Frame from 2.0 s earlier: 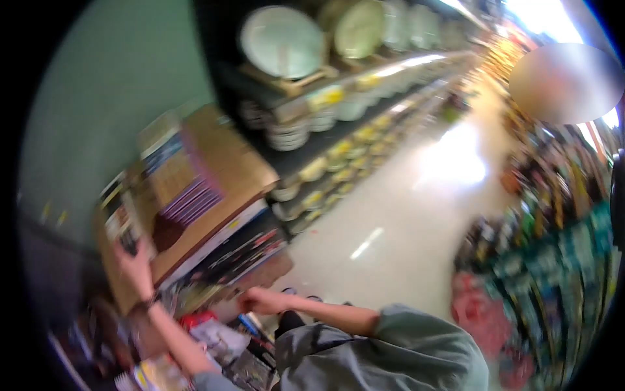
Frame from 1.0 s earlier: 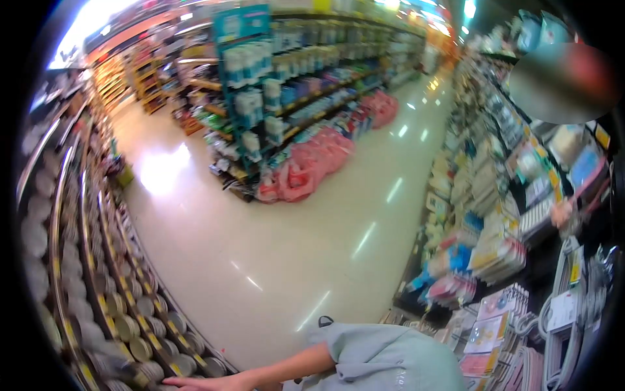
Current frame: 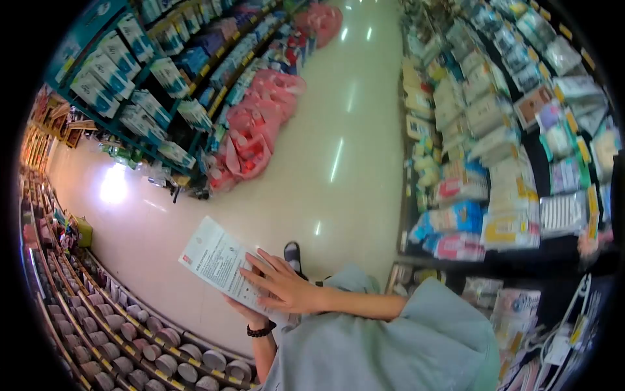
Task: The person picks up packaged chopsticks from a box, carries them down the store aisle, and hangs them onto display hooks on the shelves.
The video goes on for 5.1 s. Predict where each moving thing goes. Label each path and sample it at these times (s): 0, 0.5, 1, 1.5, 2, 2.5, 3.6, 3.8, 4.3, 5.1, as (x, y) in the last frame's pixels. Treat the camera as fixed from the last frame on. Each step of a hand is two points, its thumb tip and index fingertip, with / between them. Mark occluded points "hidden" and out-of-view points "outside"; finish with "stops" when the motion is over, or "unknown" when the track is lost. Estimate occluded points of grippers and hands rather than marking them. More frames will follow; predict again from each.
pack of black chopsticks with gold bands: (232, 271) (269, 145) (335, 47) (357, 15) (377, 2) outside outside outside outside outside
left hand: (221, 292)/(236, 262) (245, 146)/(264, 141) (321, 40)/(330, 47) (345, 15)/(355, 21) outside/(377, 2) outside outside outside outside outside
right hand: (261, 301)/(245, 267) (259, 151)/(266, 120) (335, 35)/(343, 29) (353, 9)/(359, 5) (388, 8)/(385, 12) (410, 6)/(407, 8) outside outside outside outside

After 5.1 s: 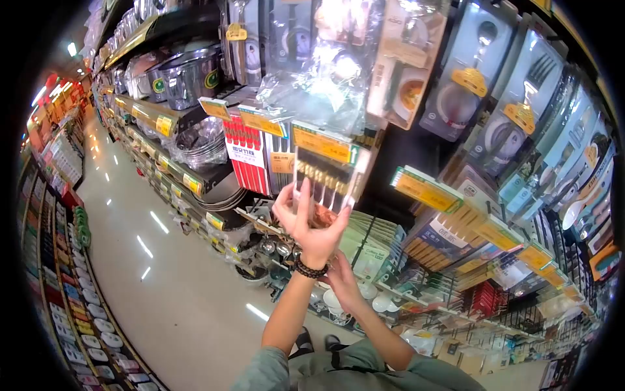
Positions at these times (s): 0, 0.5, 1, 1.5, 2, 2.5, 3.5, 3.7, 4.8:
pack of black chopsticks with gold bands: (327, 184) (326, 181) (341, 165) (343, 173) (374, 201) hidden hidden hidden hidden
left hand: (343, 209)/(306, 179) (343, 201)/(312, 173) (364, 171)/(341, 154) (355, 199)/(338, 179) (323, 365)/(325, 358) outside outside outside unknown
right hand: (326, 269)/(328, 247) (322, 268)/(328, 245) (328, 278)/(337, 252) (330, 301)/(331, 284) (364, 364)/(362, 358) outside outside outside unknown

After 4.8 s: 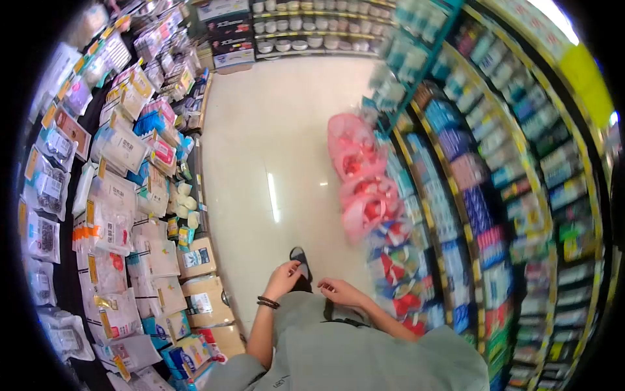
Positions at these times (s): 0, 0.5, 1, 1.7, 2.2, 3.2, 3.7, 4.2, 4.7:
left hand: (300, 271)/(298, 264) (271, 151)/(273, 148) (244, 63)/(244, 62) (231, 38)/(232, 39) (231, 14)/(232, 15) outside outside outside unknown
right hand: (322, 290)/(319, 287) (280, 169)/(278, 171) (248, 63)/(245, 65) (239, 29)/(237, 31) (234, 15)/(232, 17) (224, 3)/(223, 4) outside outside unknown

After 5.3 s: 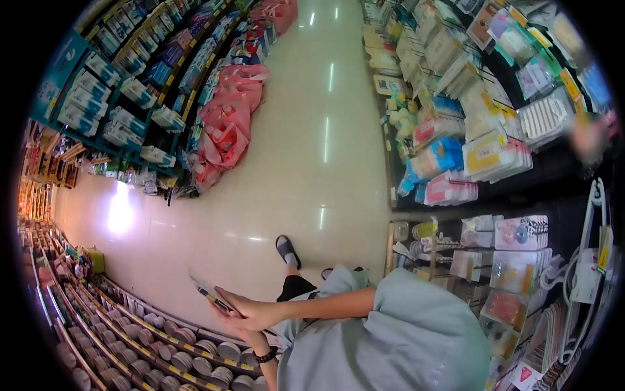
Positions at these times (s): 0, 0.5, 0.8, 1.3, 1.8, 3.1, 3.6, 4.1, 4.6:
pack of black chopsticks with gold bands: (217, 297) (177, 165) (204, 93) (258, 8) outside outside outside outside outside
left hand: (232, 312)/(214, 302) (166, 185)/(184, 174) (187, 115)/(210, 108) (237, 21)/(256, 12) (269, 3)/(283, 2) outside outside outside outside
right hand: (227, 320)/(216, 287) (168, 176)/(166, 149) (196, 100)/(199, 79) (255, 12)/(260, 2) outside outside outside outside outside

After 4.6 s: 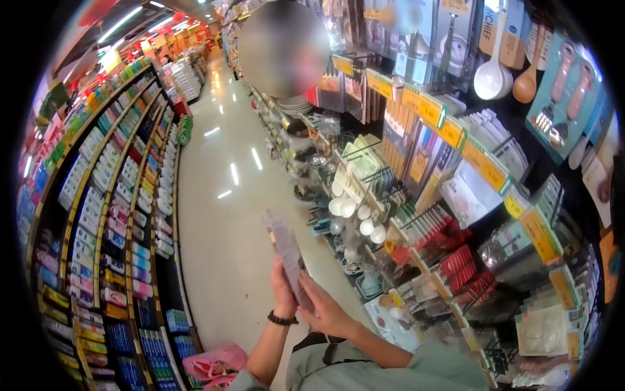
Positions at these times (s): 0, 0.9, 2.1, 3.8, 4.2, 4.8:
pack of black chopsticks with gold bands: (290, 262) (318, 88) (346, 85) hidden hidden hidden
left hand: (276, 260)/(288, 247) (322, 98)/(311, 83) (356, 91)/(344, 76) outside outside unknown
right hand: (300, 309)/(302, 278) (314, 132)/(320, 123) (333, 148)/(346, 136) outside outside unknown

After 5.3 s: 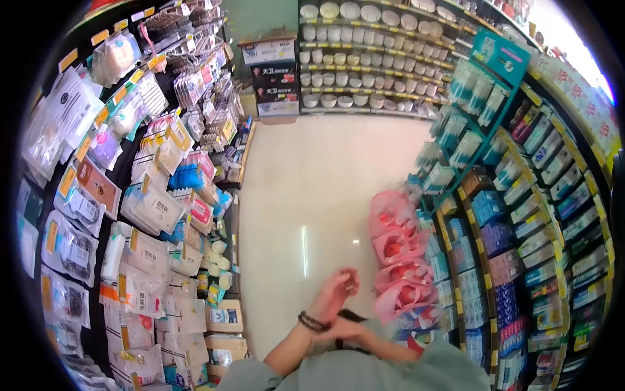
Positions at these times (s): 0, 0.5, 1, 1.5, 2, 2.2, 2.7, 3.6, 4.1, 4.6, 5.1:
pack of black chopsticks with gold bands: hidden hidden hidden hidden (255, 38) (255, 38) (255, 38) (252, 33) (298, 43) (317, 63) (349, 83)
left hand: (345, 276)/(354, 272) (291, 161)/(295, 160) (280, 109)/(282, 109) (274, 71)/(276, 71) (270, 60)/(272, 60) (269, 56)/(270, 57) (262, 41)/(262, 41) (257, 30)/(251, 27) (282, 37)/(286, 30) (298, 53)/(309, 48) (341, 71)/(349, 81)
right hand: (313, 340)/(303, 323) (285, 189)/(277, 189) (273, 124)/(267, 129) (271, 77)/(267, 82) (270, 63)/(265, 67) (268, 59)/(264, 63) (263, 48)/(260, 50) (263, 28)/(264, 29) (291, 30)/(293, 31) (306, 49)/(310, 51) (334, 59)/(342, 64)

